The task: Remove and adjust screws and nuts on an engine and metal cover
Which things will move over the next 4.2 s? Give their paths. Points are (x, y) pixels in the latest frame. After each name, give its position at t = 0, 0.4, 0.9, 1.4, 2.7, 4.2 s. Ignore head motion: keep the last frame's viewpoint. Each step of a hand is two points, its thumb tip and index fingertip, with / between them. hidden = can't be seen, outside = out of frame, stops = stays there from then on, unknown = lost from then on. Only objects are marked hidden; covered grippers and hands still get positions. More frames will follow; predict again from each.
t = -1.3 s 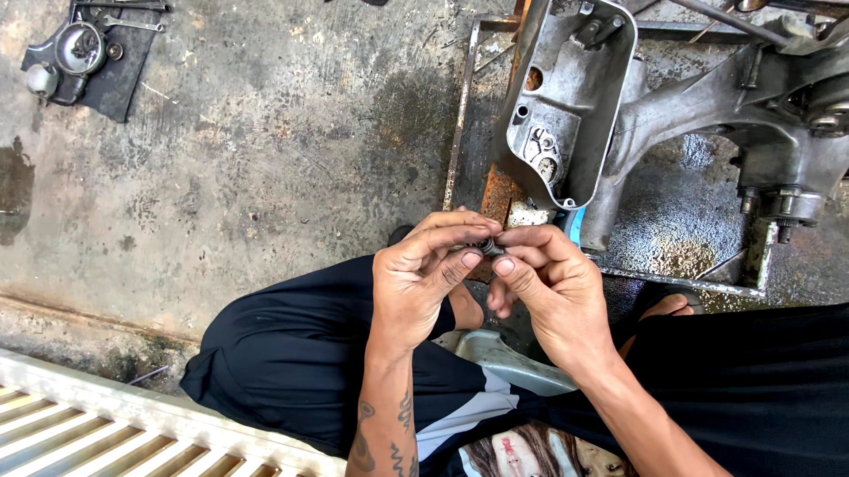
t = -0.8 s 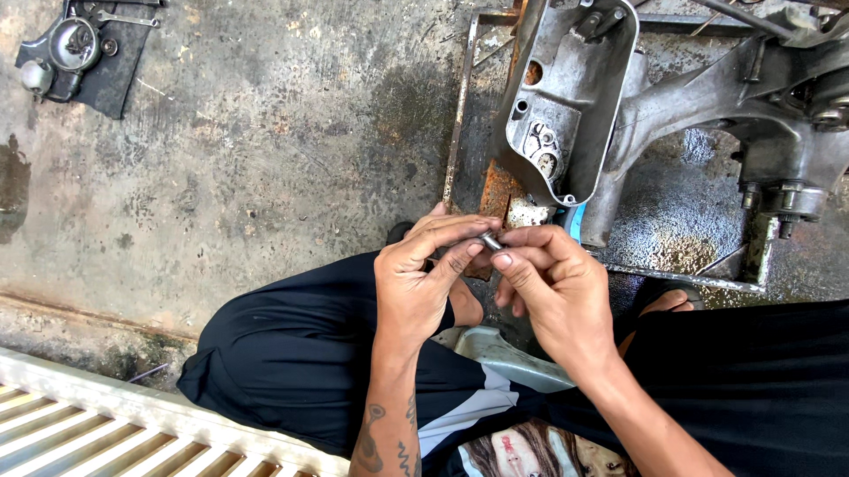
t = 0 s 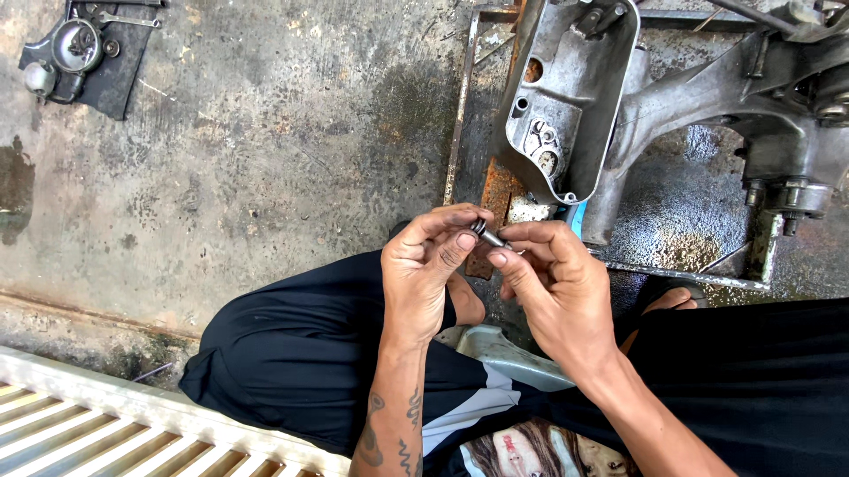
short steel bolt: (491, 237) (527, 237) (525, 233) (505, 226) hidden hidden
small metal nut: (478, 228) (492, 229) hidden hidden (447, 205) hidden
left hand: (472, 234)/(473, 215) (493, 235)/(496, 207) (487, 238)/(497, 210) (489, 243)/(492, 210) (437, 215)/(440, 198) (527, 198)/(517, 192)
right hand: (499, 252)/(507, 234) (523, 246)/(527, 223) (524, 245)/(529, 226) (509, 239)/(512, 224) (485, 235)/(494, 220) (538, 242)/(537, 238)

